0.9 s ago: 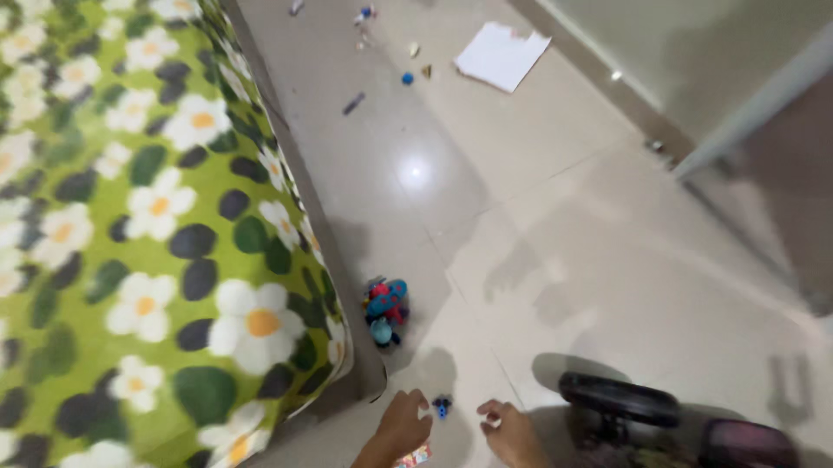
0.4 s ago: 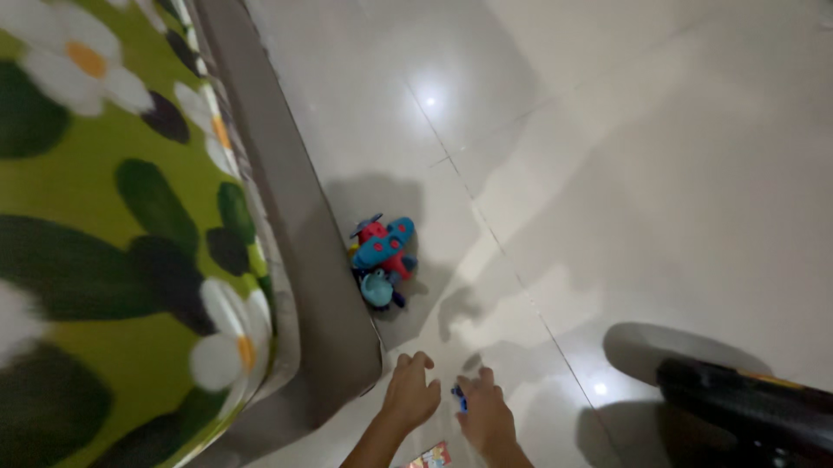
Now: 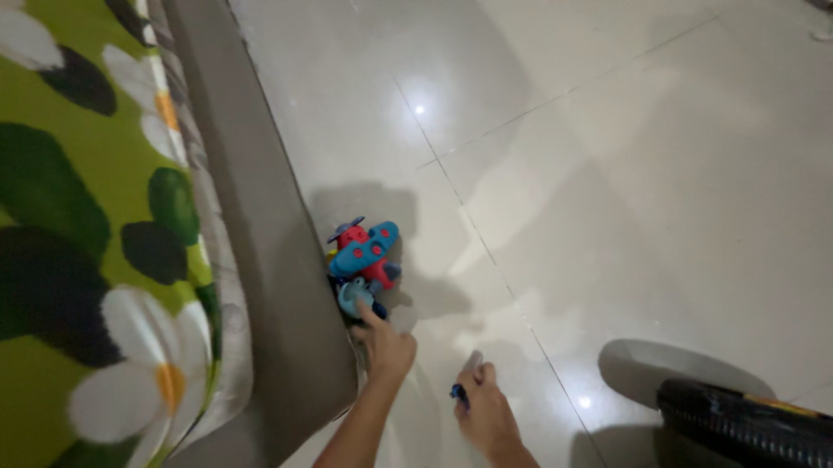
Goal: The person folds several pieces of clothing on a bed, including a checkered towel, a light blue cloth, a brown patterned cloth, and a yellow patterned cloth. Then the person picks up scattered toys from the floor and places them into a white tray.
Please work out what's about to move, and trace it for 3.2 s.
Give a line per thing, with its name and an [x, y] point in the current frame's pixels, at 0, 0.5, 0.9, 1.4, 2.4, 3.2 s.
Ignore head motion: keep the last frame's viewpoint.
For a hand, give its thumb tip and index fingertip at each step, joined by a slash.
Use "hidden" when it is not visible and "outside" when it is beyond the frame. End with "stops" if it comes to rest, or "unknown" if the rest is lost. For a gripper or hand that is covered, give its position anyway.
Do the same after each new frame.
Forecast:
light blue frog toy: [355, 298] [387, 295] [453, 348] [407, 331] outside outside
small blue and black toy vehicle: [458, 393] [482, 377] [508, 393] [563, 377] hidden outside
left hand: [403, 336]/[353, 300] [406, 312]/[388, 281] [476, 410]/[466, 360] unknown
right hand: [461, 406]/[458, 379] [488, 389]/[489, 364] [520, 448]/[522, 424] unknown

